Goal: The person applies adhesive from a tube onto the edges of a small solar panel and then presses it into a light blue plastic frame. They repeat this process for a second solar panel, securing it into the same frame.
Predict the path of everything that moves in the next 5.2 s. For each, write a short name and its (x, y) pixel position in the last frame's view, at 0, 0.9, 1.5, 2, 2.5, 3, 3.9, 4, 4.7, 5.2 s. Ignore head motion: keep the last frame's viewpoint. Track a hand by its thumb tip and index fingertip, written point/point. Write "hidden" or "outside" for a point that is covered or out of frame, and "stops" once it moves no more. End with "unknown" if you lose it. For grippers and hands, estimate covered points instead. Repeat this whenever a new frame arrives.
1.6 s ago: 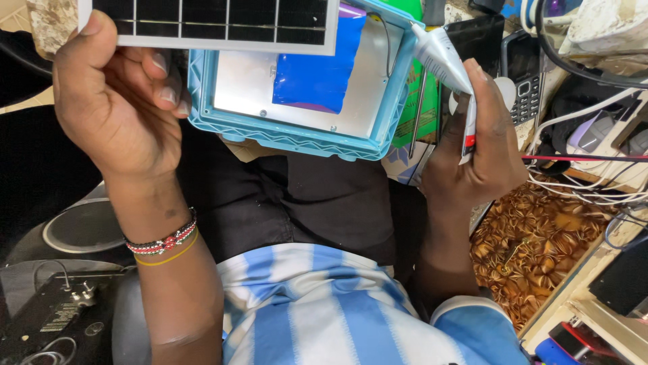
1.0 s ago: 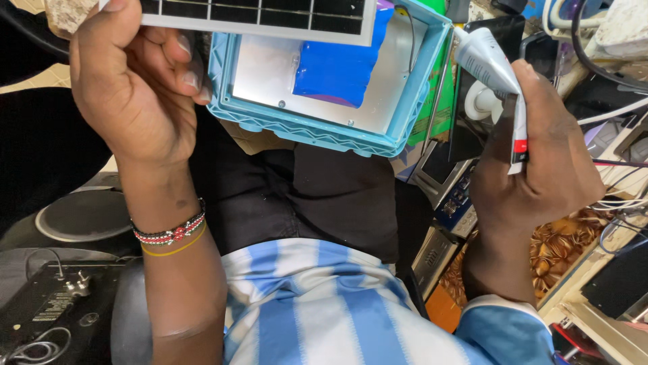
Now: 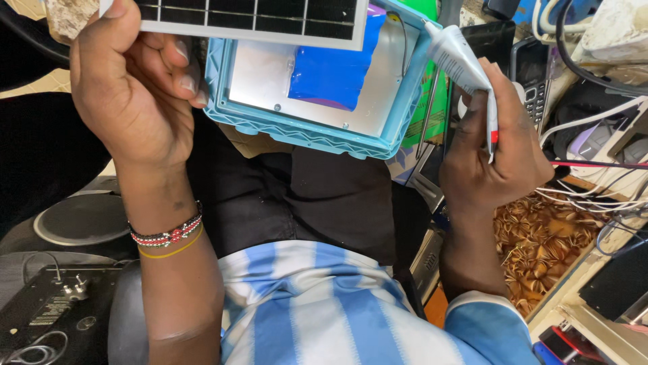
small white-edged solar panel: (238, 12) (239, 9) (239, 6) (236, 3) (228, 1) outside outside stops
white adhesive tube: (468, 69) (467, 65) (459, 58) (441, 48) (425, 39) (412, 33) (396, 28) (391, 26) (384, 24) (373, 38)
left hand: (128, 10)/(159, 51) (128, 8)/(161, 51) (124, 5)/(159, 51) (119, 6)/(161, 54) (110, 9)/(149, 55) (106, 13)/(143, 46) (100, 9)/(145, 51) stops
right hand: (486, 94)/(492, 73) (488, 92)/(491, 68) (482, 83)/(487, 59) (460, 73)/(470, 49) (450, 67)/(454, 42) (439, 61)/(446, 35) (418, 52)/(425, 23) (411, 46)/(414, 19) (395, 37)/(398, 7) (365, 20)/outside

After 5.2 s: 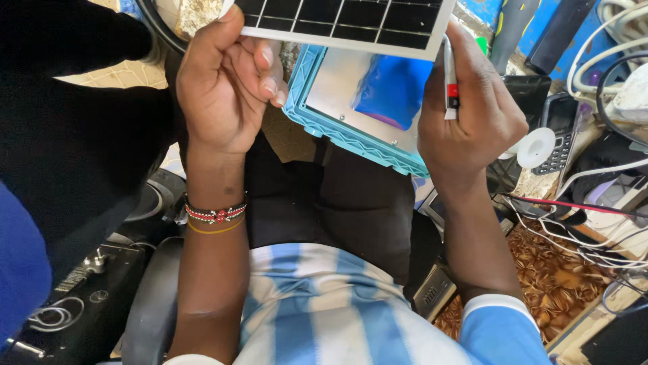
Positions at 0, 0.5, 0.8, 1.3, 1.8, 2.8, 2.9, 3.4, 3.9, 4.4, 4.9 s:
small white-edged solar panel: (342, 13) (343, 14) (343, 12) (341, 11) (344, 11) outside (386, 1) (438, 125) (436, 126) (439, 128) (431, 95)
light blue plastic frame with battery: (377, 92) (377, 92) (377, 92) (377, 92) (377, 92) (377, 92) (377, 92) (377, 92) (377, 92) (399, 96) (395, 80)
white adhesive tube: (450, 69) (452, 70) (445, 67) (437, 70) (456, 47) (488, 132) (508, 161) (517, 186) (512, 127) (521, 122) (516, 92)
left hand: (231, 18)/(260, 53) (230, 17)/(259, 58) (229, 17)/(257, 57) (228, 17)/(253, 53) (228, 17)/(255, 51) (231, 22)/(243, 69) (250, 34)/(278, 69) (358, 121)/(368, 143) (365, 139)/(374, 169) (288, 105)/(346, 43) (309, 107)/(334, 71)
right hand: (443, 54)/(454, 30) (448, 54)/(455, 32) (435, 54)/(455, 28) (422, 46)/(442, 15) (439, 37)/(453, 3) (509, 149)/(491, 116) (511, 176)/(490, 170) (531, 196)/(533, 161) (521, 146)/(525, 127) (523, 133)/(528, 118) (519, 105)/(525, 92)

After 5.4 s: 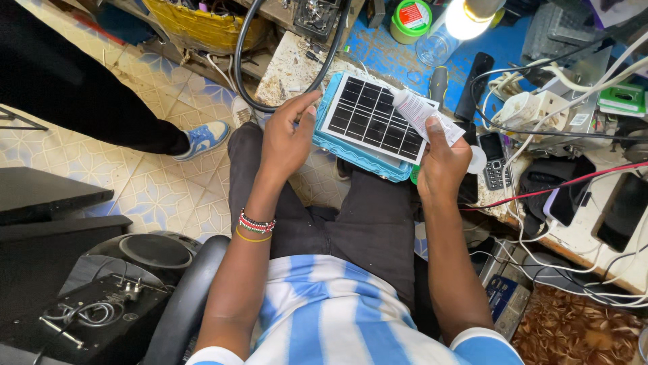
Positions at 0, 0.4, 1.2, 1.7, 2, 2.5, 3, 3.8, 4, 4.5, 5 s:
white adhesive tube: (426, 117) (423, 121) (416, 126) (418, 126) (410, 129) (409, 140) (418, 137) (407, 149) (438, 151) (466, 171) (484, 184)
left hand: (308, 110)/(319, 90) (300, 118)/(314, 100) (344, 129)/(320, 98) (347, 135)/(322, 100) (348, 133)/(322, 99) (341, 133)/(319, 101) (341, 131)/(324, 102) (344, 132)/(328, 99) (349, 132)/(341, 95) (421, 179)/(426, 143) (416, 177)/(427, 140)
right hand: (432, 121)/(435, 116) (428, 125)/(430, 120) (421, 127)/(421, 122) (424, 124)/(422, 117) (419, 131)/(416, 124) (419, 140)/(417, 140) (430, 140)/(426, 133) (419, 150)/(421, 132) (455, 154)/(448, 142) (480, 177)/(464, 172) (498, 190)/(487, 187)

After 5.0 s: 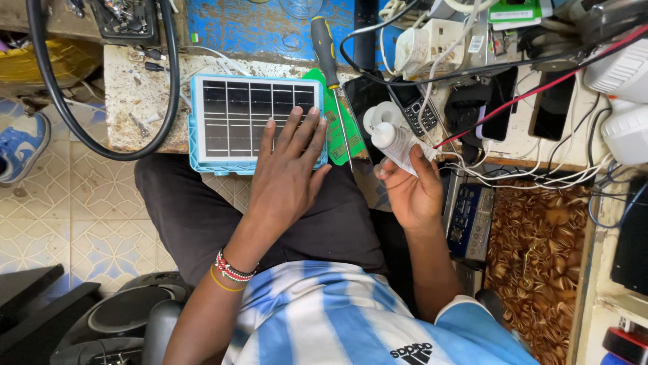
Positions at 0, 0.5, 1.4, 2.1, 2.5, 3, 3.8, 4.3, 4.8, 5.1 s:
white adhesive tube: (401, 147) (307, 223) (172, 309) (178, 321) (205, 330) (205, 337) (209, 330) (234, 294) (242, 266) (259, 267)
small white tube cap: hidden hidden hidden (197, 234) (247, 293) (249, 298) (246, 304) (239, 290) (256, 253) (267, 262)
left hand: (331, 165)/(325, 121) (320, 226)/(326, 200) (216, 269)/(210, 281) (217, 277)/(207, 281) (245, 288)/(239, 272) (247, 293)/(244, 276) (249, 283)/(240, 274) (264, 268)/(253, 243) (263, 252)/(253, 227) (269, 259)/(263, 246)
right hand: (417, 148)/(405, 149) (305, 241)/(302, 238) (151, 122)/(162, 121) (196, 239)/(201, 213) (261, 286)/(259, 266) (264, 293)/(259, 269) (263, 296)/(259, 276) (256, 285)/(245, 274) (265, 255)/(260, 243) (273, 261)/(283, 256)

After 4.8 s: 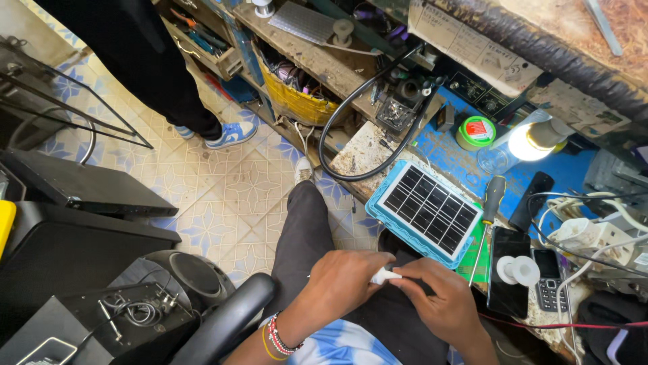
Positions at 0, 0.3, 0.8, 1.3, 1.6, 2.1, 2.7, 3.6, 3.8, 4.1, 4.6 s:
small white-edged solar panel: (429, 210) (429, 210) (429, 210) (429, 210) (429, 210) (429, 210) (429, 207) (395, 240) (391, 255) (378, 257) (376, 272)
light blue plastic frame with battery: (424, 214) (424, 214) (424, 214) (424, 214) (424, 214) (424, 214) (425, 211) (392, 241) (390, 247) (376, 249) (372, 262)
white adhesive tube: (379, 276) (380, 290) (377, 294) (375, 298) (375, 293) (431, 233) (455, 161) stops
small white tube cap: (393, 275) (391, 289) hidden hidden hidden hidden (467, 188) stops
left hand: (389, 282)/(391, 261) (380, 294)/(382, 282) (383, 301)/(368, 299) (388, 314)/(362, 306) (374, 300)/(365, 297) (365, 269)/(368, 244) (395, 215)/(389, 222) (350, 237)/(349, 227) (355, 245)/(354, 212) (347, 206)/(353, 209) (355, 212)/(355, 215)
right hand: (395, 282)/(394, 273) (395, 292)/(396, 299) (383, 292)/(392, 296) (382, 299)/(388, 303) (383, 287)/(396, 307) (490, 261)/(472, 280) (482, 211)/(485, 204) (493, 284)/(472, 256) (455, 277)/(447, 258) (430, 298)/(423, 267) (417, 299)/(409, 291)

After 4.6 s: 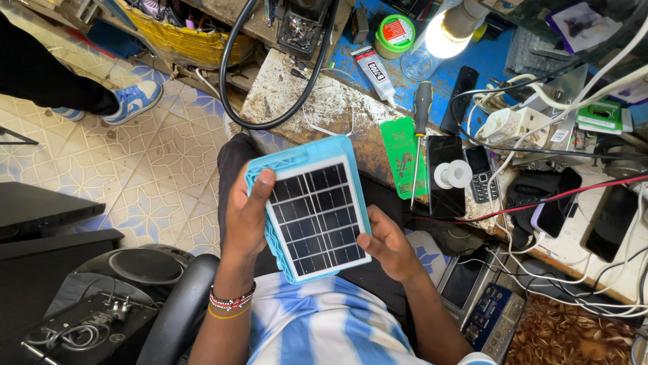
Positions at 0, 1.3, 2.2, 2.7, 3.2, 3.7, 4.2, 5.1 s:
small white-edged solar panel: (317, 218) (318, 248) (317, 247) (318, 245) (319, 242) (337, 198) (338, 181) (334, 189)
light blue plastic frame with battery: (309, 210) (317, 236) (315, 238) (317, 237) (318, 234) (333, 197) (334, 177) (333, 181)
left hand: (268, 166)/(272, 168) (329, 204)/(288, 174) (292, 213)/(288, 185) (291, 238)/(295, 209) (301, 274)/(300, 234) (304, 237)/(311, 207) (301, 235)/(305, 195) (328, 240)/(291, 182)
right hand: (360, 234)/(353, 227) (351, 196)/(351, 219) (358, 213)/(362, 195) (349, 230)/(337, 214) (341, 261)/(341, 220) (373, 215)/(365, 175) (360, 233)/(358, 187) (336, 240)/(359, 187)

